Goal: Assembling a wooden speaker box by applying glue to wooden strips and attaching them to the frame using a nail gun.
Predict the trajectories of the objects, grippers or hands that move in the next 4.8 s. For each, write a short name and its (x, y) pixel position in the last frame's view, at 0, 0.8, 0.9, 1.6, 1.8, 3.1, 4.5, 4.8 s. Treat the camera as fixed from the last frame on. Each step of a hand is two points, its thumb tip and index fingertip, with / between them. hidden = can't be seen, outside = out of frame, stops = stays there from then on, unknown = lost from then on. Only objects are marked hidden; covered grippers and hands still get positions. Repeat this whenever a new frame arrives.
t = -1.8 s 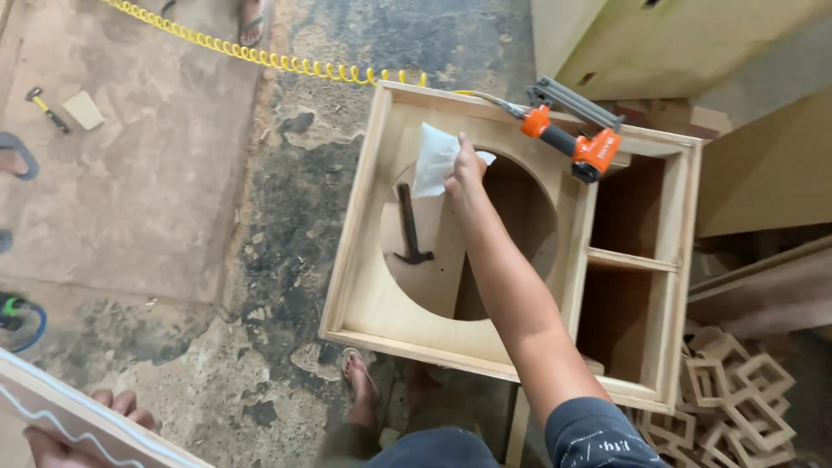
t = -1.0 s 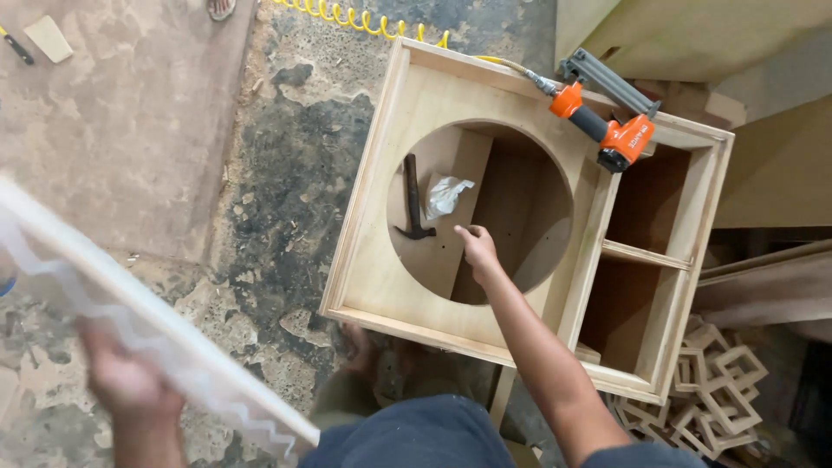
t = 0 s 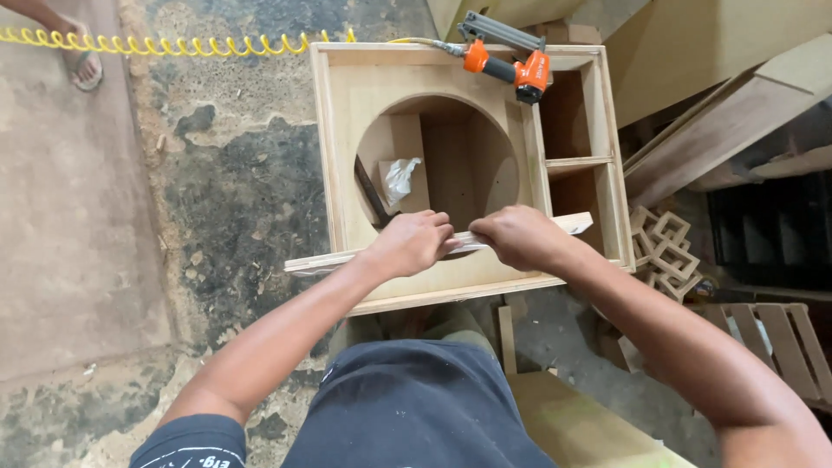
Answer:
plywood strip with wavy glue lines: (442, 246) (483, 256) (483, 256) (457, 255) (453, 262) (454, 285) stops
left hand: (457, 243)/(441, 242) (476, 261)/(473, 254) (474, 262)/(471, 256) (455, 262)/(454, 254) (453, 268)/(451, 260) (458, 304)/(455, 283) (478, 274)/(473, 257) (518, 259)/(504, 239)
right hand: (485, 238)/(487, 238) (521, 251)/(511, 248) (517, 251)/(509, 248) (493, 240)/(484, 242) (493, 249)/(486, 251) (492, 289)/(484, 276) (573, 251)/(581, 236) (571, 252)/(580, 238)

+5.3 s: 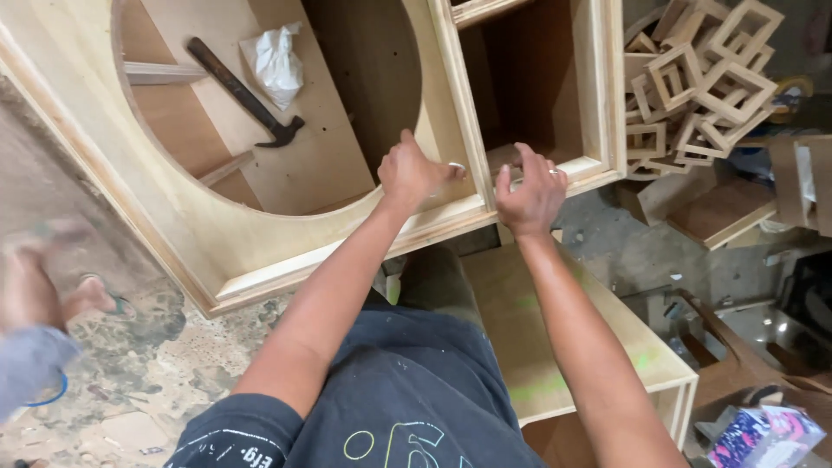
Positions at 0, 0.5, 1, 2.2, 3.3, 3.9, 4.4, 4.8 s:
plywood strip with wavy glue lines: (358, 247) (358, 247) (358, 247) (349, 230) (348, 234) (347, 240) (349, 235) (351, 233)
left hand: (464, 177)/(414, 147) (418, 150)/(375, 128) (432, 216)/(407, 175) (361, 246)/(340, 217) (358, 252)/(350, 223) (361, 246)/(352, 225) (368, 221)/(357, 224) (365, 229)/(352, 226)
right hand: (504, 167)/(514, 145) (498, 165)/(512, 143) (499, 161)/(509, 146) (432, 196)/(440, 193) stops

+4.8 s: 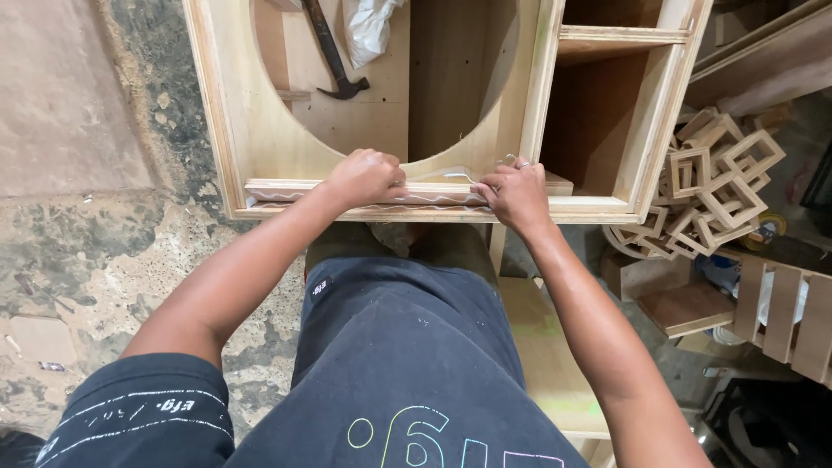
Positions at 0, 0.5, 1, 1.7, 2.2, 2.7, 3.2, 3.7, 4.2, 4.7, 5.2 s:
left hand: (407, 192)/(393, 186) (383, 191)/(371, 185) (358, 183)/(366, 179) (358, 226)/(358, 208) (340, 220)/(338, 202) (346, 227)/(335, 199) (250, 208)/(236, 198) (251, 205)/(236, 199) (259, 165)/(234, 160) (332, 177)/(324, 139) (332, 175)/(332, 148)
right hand: (475, 186)/(480, 187) (474, 185)/(480, 187) (474, 187)/(479, 188) (468, 211)/(481, 208) (477, 223)/(474, 210) (471, 227)/(471, 204) (450, 214)/(471, 205) (386, 141)/(391, 131) (501, 167)/(506, 160) (425, 186)/(432, 155) (427, 187)/(429, 159)

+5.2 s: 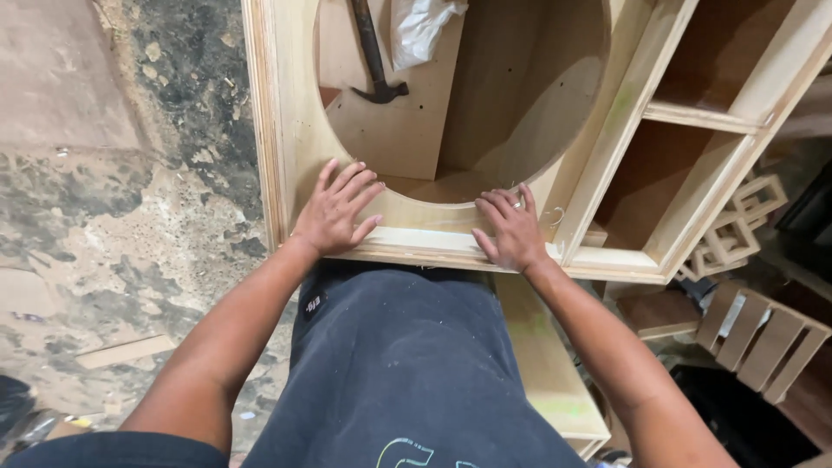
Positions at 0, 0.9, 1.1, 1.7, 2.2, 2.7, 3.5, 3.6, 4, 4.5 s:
plywood strip with wavy glue lines: (421, 241) (421, 248) (419, 244) (422, 241) (416, 250) (413, 247) (408, 247) (406, 249) (409, 253) (421, 259)
left hand: (381, 217)/(382, 186) (373, 213)/(379, 182) (372, 245)/(362, 214) (373, 250)/(366, 235) (364, 262)/(364, 243) stops
right hand: (471, 231)/(476, 201) (472, 235)/(475, 199) (469, 241)/(473, 208) (459, 258)/(460, 238) (327, 221)/(307, 226) (421, 226)/(386, 231) (554, 248)/(548, 242) (553, 249)/(551, 243) (563, 238)/(552, 235) (598, 177)/(599, 149)

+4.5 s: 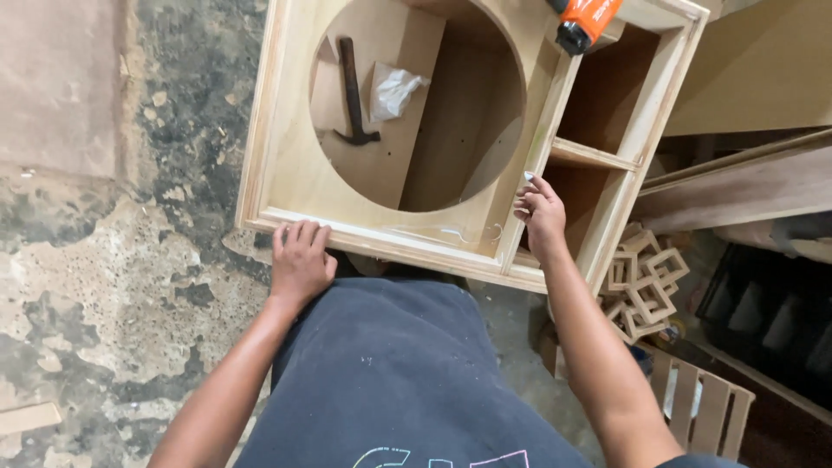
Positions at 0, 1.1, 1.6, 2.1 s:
plywood strip with wavy glue lines: (378, 238) (350, 178) stops
left hand: (324, 259)/(328, 232) (294, 79)/(268, 44) (286, 84)/(265, 47) (286, 80)/(263, 41)
right hand: (527, 196)/(526, 175) outside/(510, 1) outside (442, 145)/(447, 140)

